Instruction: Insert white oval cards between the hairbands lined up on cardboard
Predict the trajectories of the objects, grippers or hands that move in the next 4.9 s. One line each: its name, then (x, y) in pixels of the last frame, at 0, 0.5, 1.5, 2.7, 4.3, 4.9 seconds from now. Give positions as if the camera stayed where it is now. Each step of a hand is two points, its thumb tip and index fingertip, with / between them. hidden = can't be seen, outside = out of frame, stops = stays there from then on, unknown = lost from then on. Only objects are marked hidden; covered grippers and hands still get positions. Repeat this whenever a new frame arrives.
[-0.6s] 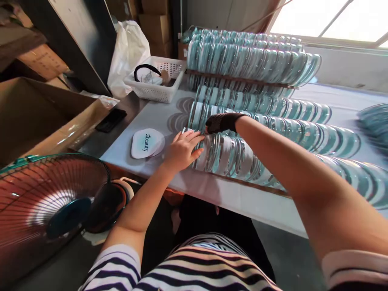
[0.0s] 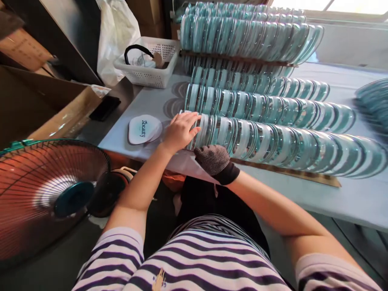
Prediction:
left hand: (198, 128)/(201, 118) (216, 137)/(220, 121) (226, 140)/(230, 121) (245, 143)/(250, 123) (278, 151)/(281, 133) (274, 151)/(279, 133)
right hand: (198, 154)/(198, 153) (224, 116)/(223, 118) (242, 127)/(240, 127) (266, 132)/(260, 131) (277, 126)/(269, 128) (274, 171)/(269, 168)

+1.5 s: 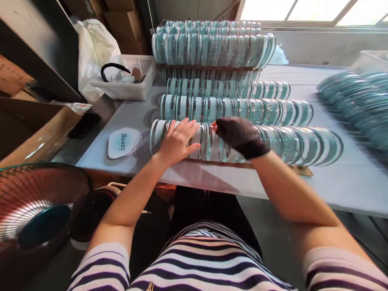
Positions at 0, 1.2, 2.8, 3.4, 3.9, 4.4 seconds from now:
left hand: (199, 144)/(200, 126) (217, 144)/(219, 126) (247, 149)/(248, 132) (244, 149)/(247, 132) (262, 150)/(275, 131) (263, 150)/(276, 129)
right hand: (212, 130)/(212, 130) (234, 133)/(231, 132) (246, 125)/(241, 128) (249, 168)/(245, 165) unknown

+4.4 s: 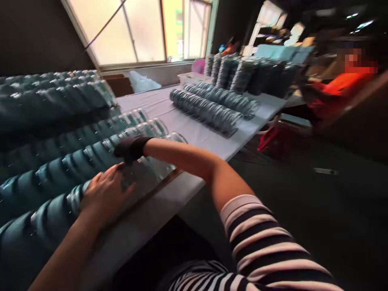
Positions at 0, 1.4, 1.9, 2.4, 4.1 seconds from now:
left hand: (134, 180)/(130, 156) (154, 168)/(145, 155) (149, 173)/(146, 154) (149, 172)/(141, 151) (176, 158)/(166, 140)
right hand: (131, 161)/(127, 161) (147, 151)/(148, 150) (166, 184)/(166, 185) (165, 167)/(163, 166) (172, 135)/(175, 136)

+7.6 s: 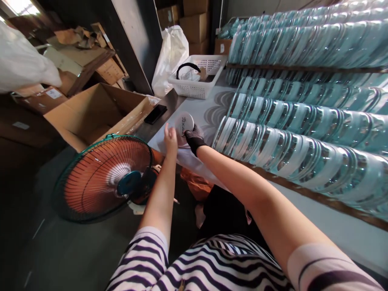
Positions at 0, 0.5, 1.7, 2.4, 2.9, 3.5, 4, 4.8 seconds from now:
stack of white oval printed cards: (184, 128) (217, 162) (339, 206) (347, 230) (332, 218) (345, 232) (322, 198) outside
left hand: (171, 130)/(167, 123) (207, 164)/(207, 152) unknown

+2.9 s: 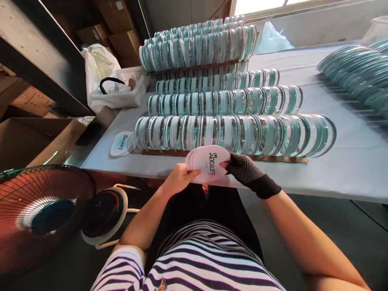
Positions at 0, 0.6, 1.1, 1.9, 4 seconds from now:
stack of white oval printed cards: (208, 164) (211, 170) (203, 153) (342, 81) (306, 98)
left hand: (200, 178)/(200, 179) (202, 180)/(208, 169) (202, 159)/(197, 150) (330, 84)/(328, 80) (296, 110)/(294, 104)
right hand: (222, 168)/(220, 167) (231, 173)/(220, 170) (223, 170)/(223, 154) outside unknown

